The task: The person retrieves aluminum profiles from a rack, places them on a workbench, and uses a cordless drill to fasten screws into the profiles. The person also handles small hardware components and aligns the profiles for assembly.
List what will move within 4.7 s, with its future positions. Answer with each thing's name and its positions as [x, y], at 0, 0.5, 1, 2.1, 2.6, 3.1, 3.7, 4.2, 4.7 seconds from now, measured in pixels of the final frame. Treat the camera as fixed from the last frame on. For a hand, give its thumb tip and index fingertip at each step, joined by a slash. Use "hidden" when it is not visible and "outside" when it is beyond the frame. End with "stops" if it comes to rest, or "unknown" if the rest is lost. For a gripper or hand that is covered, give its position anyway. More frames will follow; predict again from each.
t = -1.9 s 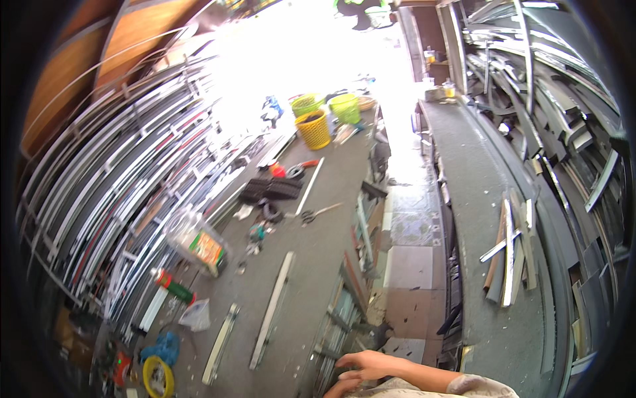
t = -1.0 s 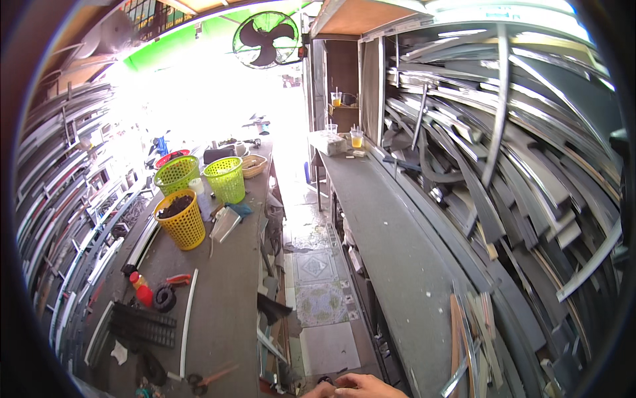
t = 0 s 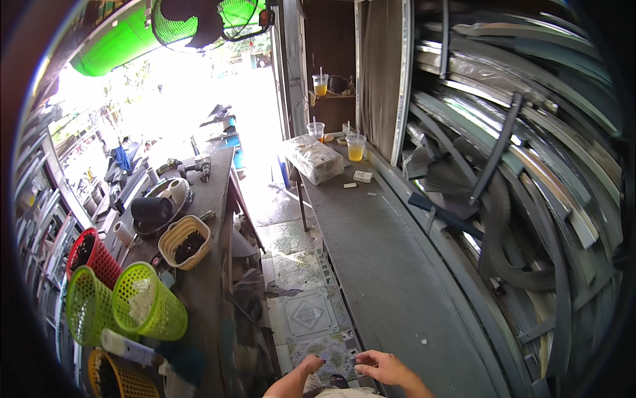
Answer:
left hand: [326, 362]/[321, 366] [296, 296]/[295, 302] [286, 246]/[284, 252] [262, 179]/[262, 183] [250, 181]/[250, 184] [231, 183]/[231, 186] [206, 206]/[208, 208] [195, 187]/[197, 190] [179, 205]/[181, 208]
right hand: [355, 367]/[357, 359] [299, 261]/[303, 258] [300, 181]/[300, 180] [267, 148]/[271, 150] [267, 173]/[270, 181] [265, 174]/[267, 179] [209, 137]/[211, 146] [198, 135]/[197, 139] [200, 133]/[203, 137]

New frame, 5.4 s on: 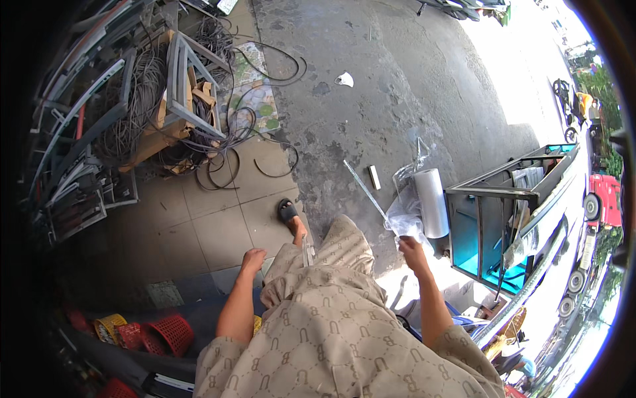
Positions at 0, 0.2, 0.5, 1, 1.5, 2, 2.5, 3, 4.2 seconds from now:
left hand: [265, 252]/[266, 252] [242, 274]/[243, 276] [256, 269]/[258, 270] [278, 259]/[279, 258] [304, 174]/[305, 169] [286, 175]/[292, 164] [238, 195]/[242, 184] [203, 227]/[209, 222] [98, 291]/[99, 285]
right hand: [399, 240]/[399, 237] [360, 251]/[360, 244] [345, 215]/[338, 201] [337, 193]/[336, 193] [317, 166]/[317, 166] [279, 150]/[278, 149] [222, 179]/[221, 175] [188, 223]/[187, 219] [93, 255]/[94, 250]

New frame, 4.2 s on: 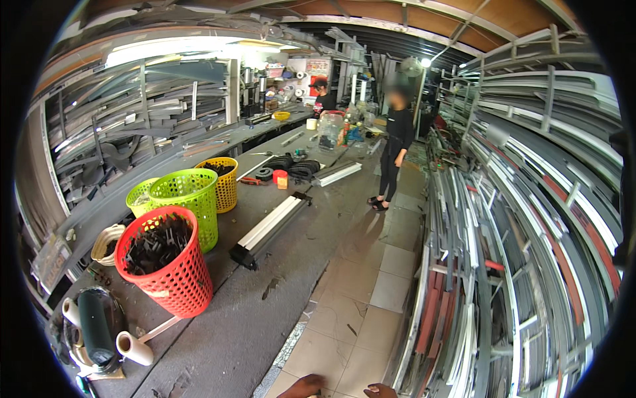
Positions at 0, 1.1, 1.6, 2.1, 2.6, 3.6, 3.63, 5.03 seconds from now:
left hand: [324, 383]/[329, 382] [284, 274]/[284, 272] [280, 275]/[281, 273] [283, 275]/[284, 274] [290, 275]/[289, 274] [284, 279]/[284, 278] [284, 279]/[284, 279] [394, 233]/[392, 236]
right hand: [365, 390]/[371, 385] [307, 234]/[314, 223] [306, 231]/[313, 221] [307, 231]/[314, 221] [312, 231]/[318, 220] [307, 232]/[315, 221] [307, 232]/[314, 221] [417, 202]/[414, 205]

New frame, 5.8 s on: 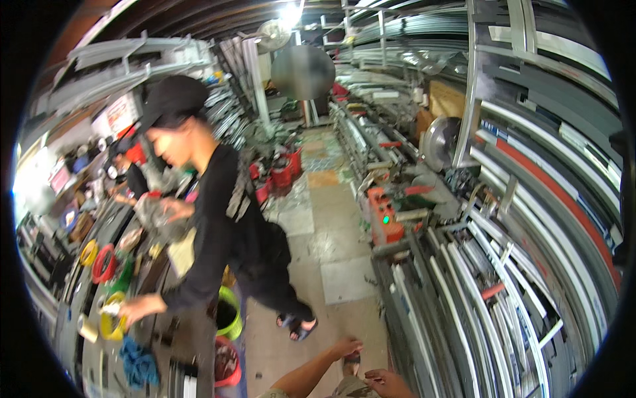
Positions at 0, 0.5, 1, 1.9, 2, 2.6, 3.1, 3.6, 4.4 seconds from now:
bundle of short white aluminum profiles: hidden hidden hidden [347, 78] [347, 78] [347, 78] [347, 78] [346, 77] [332, 82]
left hand: [361, 346]/[361, 349] [319, 284]/[317, 287] [304, 218]/[305, 221] [304, 167]/[304, 170] [302, 164]/[303, 167] [306, 140]/[306, 141] [307, 131]/[306, 132] [317, 118]/[317, 119] [329, 81]/[332, 83]
right hand: [365, 379]/[367, 373] [366, 245]/[368, 245] [334, 169]/[336, 172] [320, 126]/[322, 128] [320, 124]/[322, 126] [329, 93]/[331, 91] [337, 81]/[339, 77] [338, 81]/[339, 78] [319, 85]/[321, 83]

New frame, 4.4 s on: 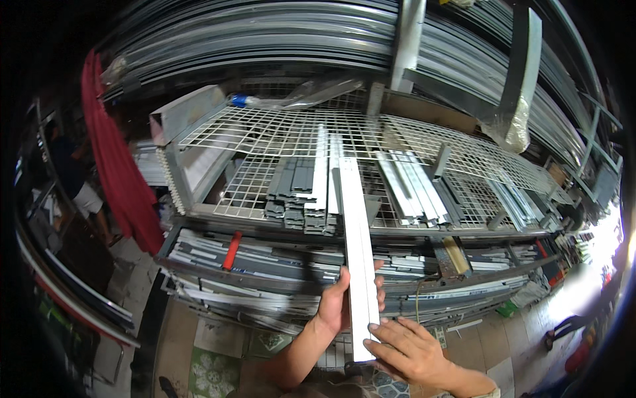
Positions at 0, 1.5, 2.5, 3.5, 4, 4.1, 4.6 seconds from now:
bundle of short white aluminum profiles: [359, 259] [400, 282] [417, 386] [409, 369] [420, 348] [426, 341] [462, 330]
bundle of short dark grey and white aluminum profiles: [310, 174] [310, 174] [317, 168] [298, 169] [292, 205] [291, 214] [283, 277]
left hand: [336, 269]/[382, 265] [387, 355]/[383, 325] [330, 199]/[316, 175] [283, 183]/[279, 163] unknown
right hand: [373, 362]/[373, 341] [378, 323]/[393, 300] outside [390, 393]/[405, 391] [408, 370]/[424, 366] [414, 366]/[430, 360] [429, 364]/[449, 345]

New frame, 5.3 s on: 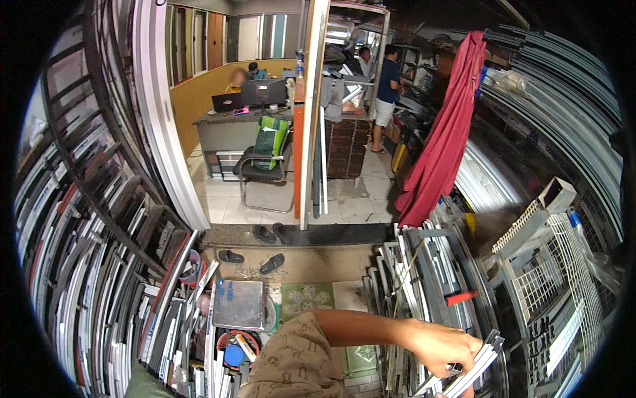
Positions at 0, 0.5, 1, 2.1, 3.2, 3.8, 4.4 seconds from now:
bundle of short dark grey and white aluminum profiles: [467, 367] [457, 355] [456, 360] hidden hidden hidden hidden
left hand: [443, 376]/[467, 380] [458, 356]/[472, 347] [476, 350]/[497, 341] unknown
right hand: outside/[455, 383] [434, 376]/[460, 355] [433, 377]/[456, 366] unknown

